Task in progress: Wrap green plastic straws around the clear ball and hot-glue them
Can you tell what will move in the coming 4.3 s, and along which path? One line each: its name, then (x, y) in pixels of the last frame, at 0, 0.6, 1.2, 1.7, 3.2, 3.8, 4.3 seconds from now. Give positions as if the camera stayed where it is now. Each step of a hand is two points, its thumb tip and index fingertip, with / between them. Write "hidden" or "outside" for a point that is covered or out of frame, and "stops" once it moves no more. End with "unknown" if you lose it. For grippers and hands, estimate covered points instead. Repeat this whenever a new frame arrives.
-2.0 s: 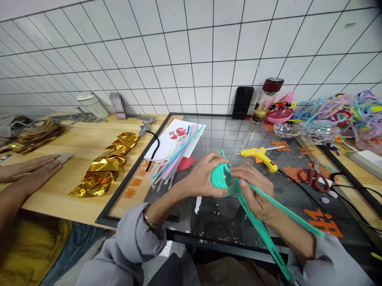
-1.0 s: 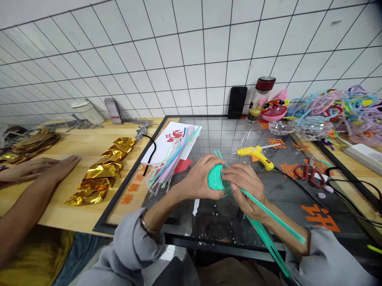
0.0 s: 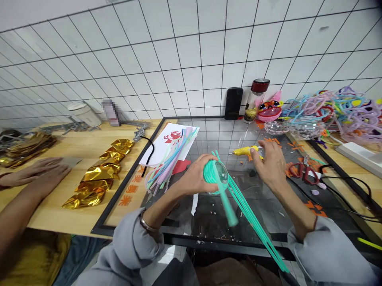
yellow hot glue gun: (249, 152) (252, 145) (242, 152) stops
right hand: (250, 150)/(254, 145) (250, 152)/(257, 149) (242, 159)/(248, 158) (241, 160)/(246, 158) (244, 158)/(250, 165) stops

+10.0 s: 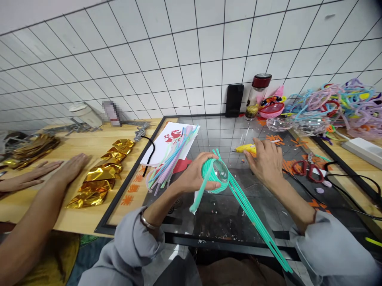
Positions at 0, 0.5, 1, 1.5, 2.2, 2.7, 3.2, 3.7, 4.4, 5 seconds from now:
right hand: (244, 151)/(252, 142) (223, 183)/(214, 185) (227, 178)/(217, 177) (228, 179)/(217, 179) (226, 182)/(216, 180) (224, 184)/(213, 181) (226, 183)/(213, 182) (225, 183)/(214, 182) (224, 182)/(215, 181) (225, 182)/(216, 180)

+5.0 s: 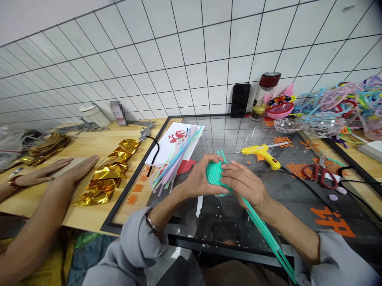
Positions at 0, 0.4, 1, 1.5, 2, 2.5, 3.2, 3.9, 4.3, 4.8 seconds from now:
left hand: (228, 196)/(218, 165) (229, 196)/(223, 168) (227, 200)/(222, 169) (228, 198)/(224, 158) (229, 197)/(224, 166) (229, 197)/(225, 164) (228, 198)/(224, 167) (230, 201)/(225, 163) (230, 201)/(225, 164) (227, 194)/(224, 166)

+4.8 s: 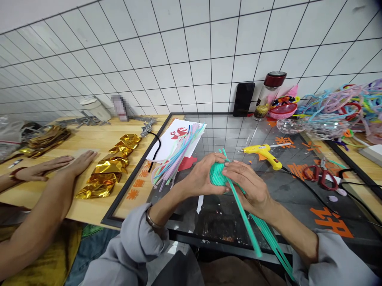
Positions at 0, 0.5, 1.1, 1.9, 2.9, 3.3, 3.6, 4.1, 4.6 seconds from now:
left hand: (228, 192)/(226, 164) (227, 190)/(223, 164) (225, 188)/(223, 162) (223, 180)/(215, 156) (227, 193)/(223, 164) (230, 198)/(228, 168) (230, 198)/(228, 168) (228, 191)/(225, 163) (226, 189)/(223, 162)
right hand: (231, 184)/(221, 174) (235, 180)/(231, 157) (223, 187)/(227, 154) (225, 180)/(233, 151) (235, 177)/(226, 172) (234, 180)/(222, 173) (233, 181)/(222, 174) (235, 177)/(225, 165) (233, 176)/(225, 167)

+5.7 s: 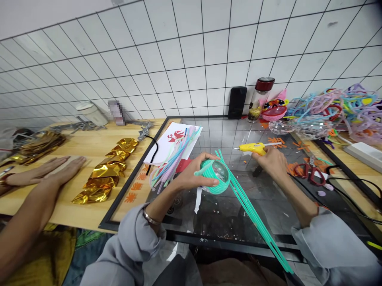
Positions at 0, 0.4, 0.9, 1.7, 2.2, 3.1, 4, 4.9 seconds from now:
yellow hot glue gun: (254, 149) (247, 149) (243, 152) (242, 154) stops
right hand: (253, 152)/(260, 153) (246, 157)/(252, 153) (242, 159)/(249, 158) (241, 161)/(248, 160) (242, 162)/(247, 161) (240, 161)/(248, 163) (241, 163)/(250, 165) (242, 163)/(251, 167)

